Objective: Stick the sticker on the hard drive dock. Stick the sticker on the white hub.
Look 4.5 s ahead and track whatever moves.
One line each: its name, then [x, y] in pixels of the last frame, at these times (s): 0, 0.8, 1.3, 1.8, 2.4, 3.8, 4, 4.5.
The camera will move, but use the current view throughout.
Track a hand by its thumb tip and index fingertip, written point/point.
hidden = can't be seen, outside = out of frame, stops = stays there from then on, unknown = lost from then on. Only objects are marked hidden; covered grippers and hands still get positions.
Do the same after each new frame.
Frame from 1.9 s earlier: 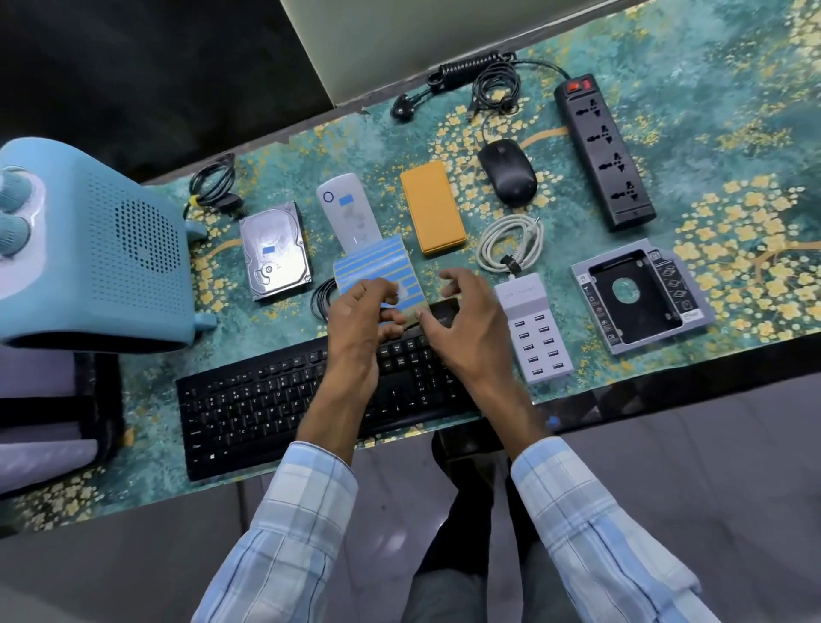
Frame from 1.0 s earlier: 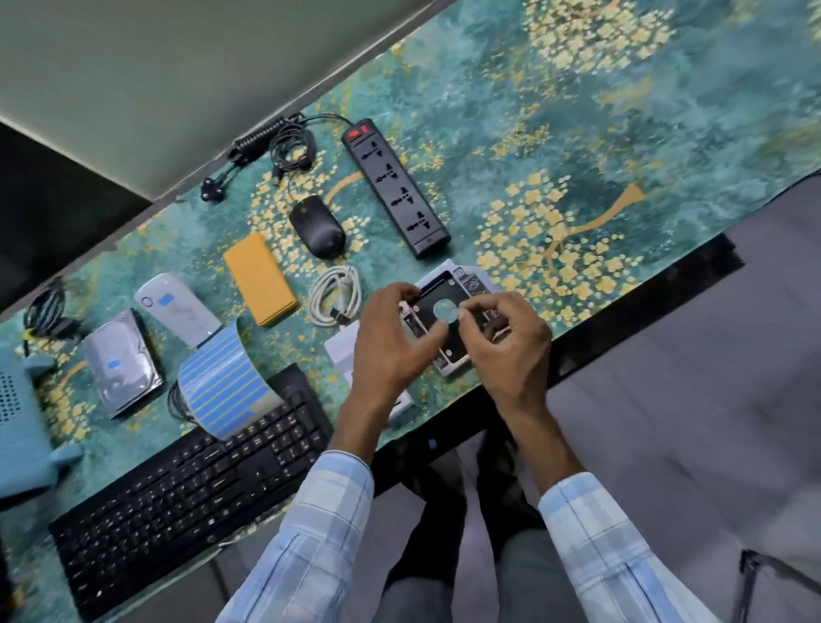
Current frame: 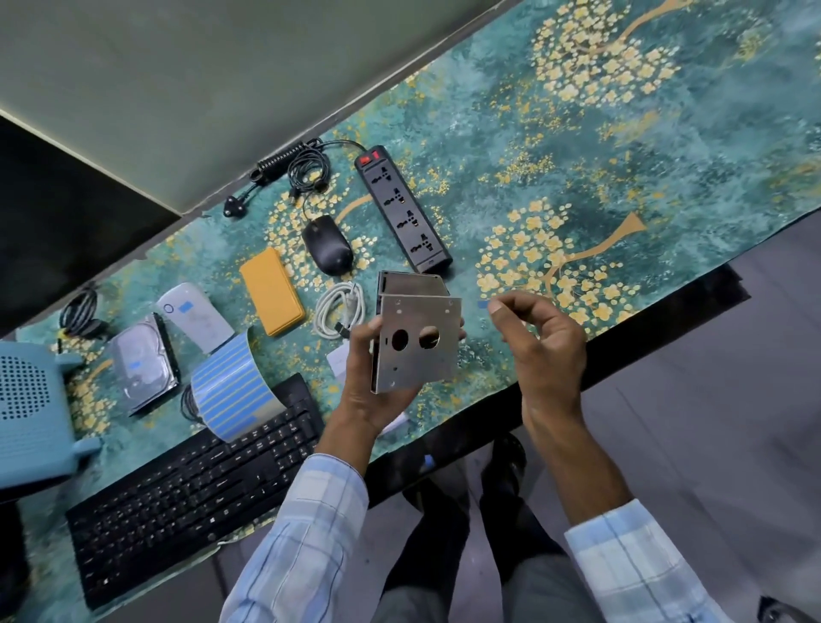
silver and black hard drive dock: [418, 334] [423, 359] [422, 359] [410, 350] [455, 333] stops
small blue sticker: [485, 304] [422, 340] [419, 344] [413, 337] hidden hidden hidden hidden
left hand: [405, 318]/[445, 308] [405, 344]/[444, 335] [394, 346]/[436, 346] [399, 335]/[425, 317] [503, 320]/[412, 291] [309, 389]/[310, 368] [219, 440]/[215, 418] [223, 438]/[220, 426]
right hand: [495, 303]/[496, 303] [421, 346]/[422, 344] [405, 351]/[464, 284] [457, 298]/[485, 274] [509, 322]/[519, 308] [379, 391]/[378, 381] [293, 414]/[291, 403] [244, 425]/[266, 429]

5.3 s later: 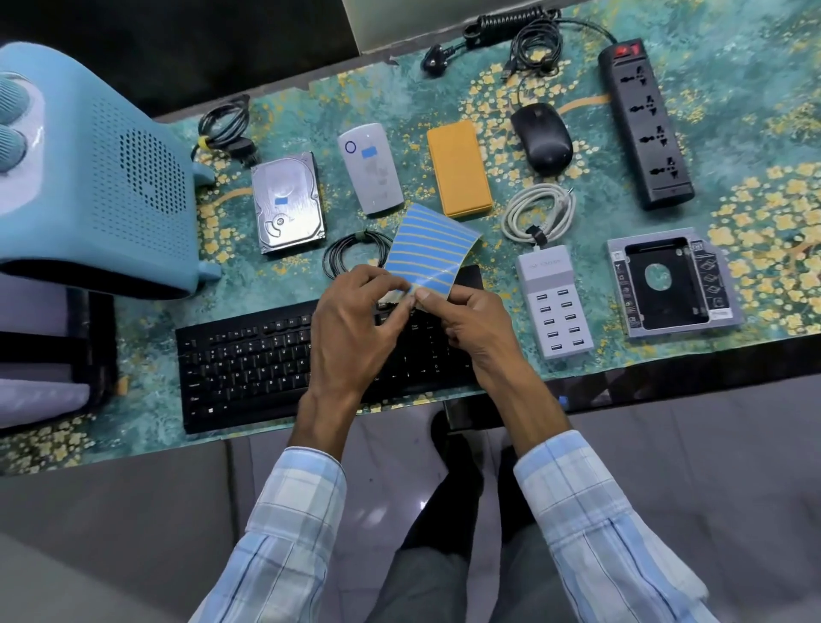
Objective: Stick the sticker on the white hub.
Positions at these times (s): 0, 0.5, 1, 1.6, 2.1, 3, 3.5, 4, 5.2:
white USB hub: [554, 302] [554, 302] [554, 302] [554, 302] [560, 297] [544, 305] [542, 308] [537, 308] [573, 295]
small blue sticker: hidden hidden [397, 299] [512, 301] [627, 300] [584, 321] [554, 328] hidden hidden
left hand: [412, 295]/[406, 289] [404, 293]/[404, 291] [401, 285]/[399, 291] [502, 298]/[500, 302] [603, 318]/[522, 276] [525, 322]/[553, 315] [523, 326]/[549, 318] [522, 329]/[545, 318] [614, 308]/[558, 256]
right hand: [421, 294]/[424, 305] [417, 296]/[416, 293] [419, 301]/[463, 262] [531, 302]/[532, 298] [632, 302]/[636, 303] [596, 325]/[603, 327] [563, 329]/[566, 332] [546, 328]/[573, 334] [624, 304]/[612, 288]

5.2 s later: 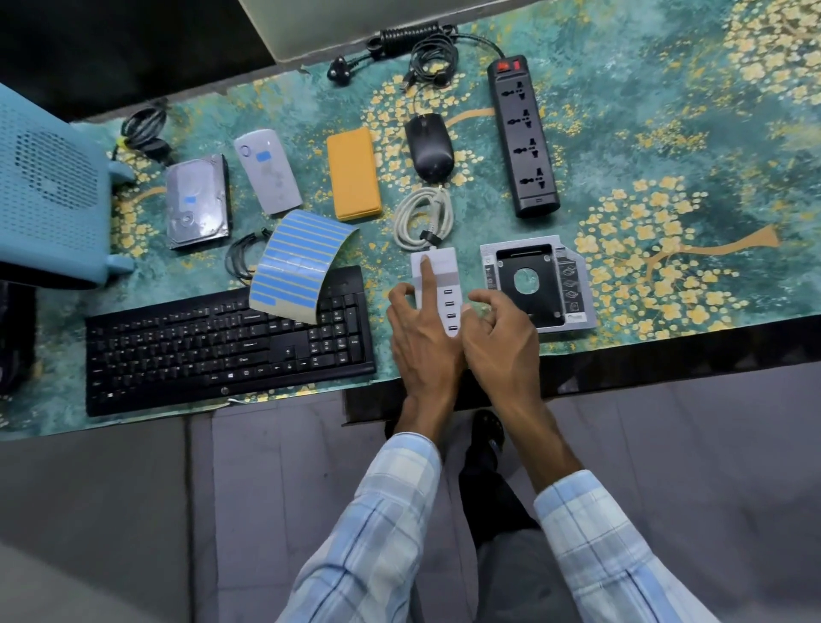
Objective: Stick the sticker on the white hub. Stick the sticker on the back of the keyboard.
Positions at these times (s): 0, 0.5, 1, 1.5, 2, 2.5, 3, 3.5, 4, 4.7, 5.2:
blue sticker sheet: [298, 263] [298, 263] [293, 270] [290, 268] [289, 265] [287, 256] [315, 188] stops
black keyboard: [230, 342] [230, 342] [230, 342] [230, 342] [230, 342] [230, 342] [230, 342] [230, 342] [226, 342] [177, 284] [185, 264]
small blue sticker: hidden hidden hidden hidden hidden [208, 281] [216, 301] [244, 315] [243, 368] [203, 357] [167, 275]
left hand: [459, 308]/[421, 258] [288, 305]/[279, 275] [247, 305]/[255, 279] [246, 292]/[248, 282] [246, 300]/[248, 294] [200, 271]/[202, 272] [198, 295]/[223, 295] [219, 308]/[221, 301] [231, 404]/[235, 287] [126, 283]/[191, 281] [166, 231]/[186, 227]
right hand: [471, 305]/[469, 290] [362, 324]/[358, 317] [283, 309]/[295, 316] [267, 301]/[270, 298] [258, 307]/[265, 300] [264, 282]/[271, 275] [233, 310]/[233, 287] [254, 312]/[251, 310] [253, 368]/[249, 368] [210, 358]/[208, 361] [175, 276]/[175, 278]

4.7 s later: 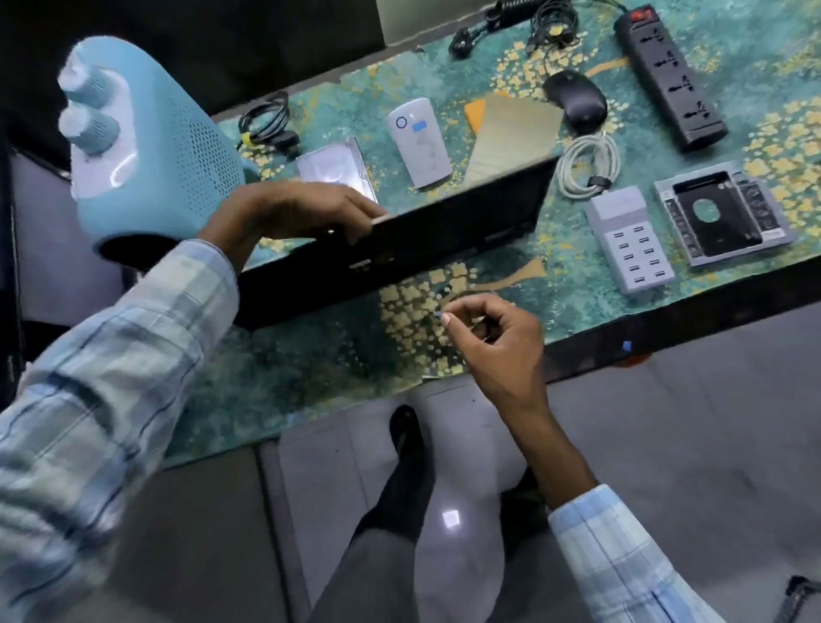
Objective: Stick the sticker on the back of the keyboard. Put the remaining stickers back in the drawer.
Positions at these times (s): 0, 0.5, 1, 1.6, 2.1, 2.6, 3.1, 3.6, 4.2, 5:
blue sticker sheet: [513, 139] [513, 139] [513, 139] [513, 139] [513, 139] [513, 139] [513, 139] [513, 139] [528, 143] [255, 391]
black keyboard: [385, 251] [368, 238] [364, 237] [365, 238] [367, 253] [414, 329] [403, 315] [410, 310] stops
small blue sticker: [439, 315] [367, 245] [353, 234] [357, 231] hidden hidden hidden hidden hidden hidden
left hand: [359, 246]/[394, 247] [356, 202]/[371, 197] [356, 200]/[371, 198] [355, 200]/[371, 199] [366, 244]/[399, 203] [417, 374]/[450, 317] [411, 378]/[408, 265] [447, 264]/[451, 230] [492, 184]/[487, 183] [155, 473]/[142, 470]
right hand: [446, 315]/[446, 318] [377, 244]/[376, 247] [363, 233]/[360, 236] [351, 230]/[393, 223] [409, 233]/[412, 246] [466, 325]/[460, 349] [461, 334]/[461, 360] [473, 310]/[461, 340] [495, 269]/[481, 277] [247, 401]/[261, 374]

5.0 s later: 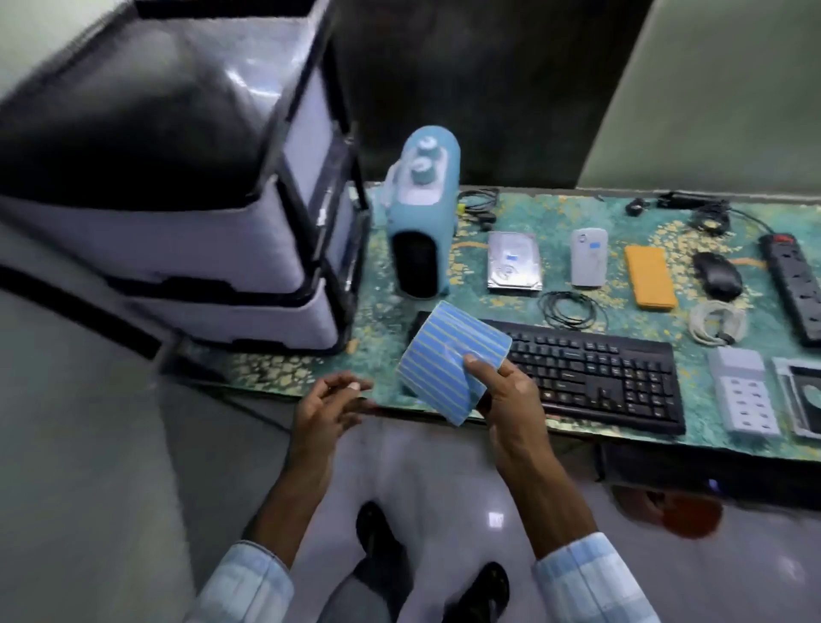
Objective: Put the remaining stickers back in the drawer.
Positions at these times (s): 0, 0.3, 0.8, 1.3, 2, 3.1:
blue sticker sheet: [453, 362] [362, 375] [286, 386] [207, 416] [230, 368] hidden
lavender plastic drawer: [250, 308] [250, 308] [292, 317] [281, 358] [291, 367] [285, 332]
left hand: [357, 387]/[354, 380] [236, 378]/[246, 375] [236, 351]/[238, 346] [204, 425]/[197, 424] [212, 431]/[214, 427] [230, 329]/[238, 333]
right hand: [466, 361]/[461, 353] [374, 377]/[375, 369] [308, 390]/[312, 379] [247, 407]/[244, 385] [247, 350]/[263, 351] [371, 422]/[360, 404]

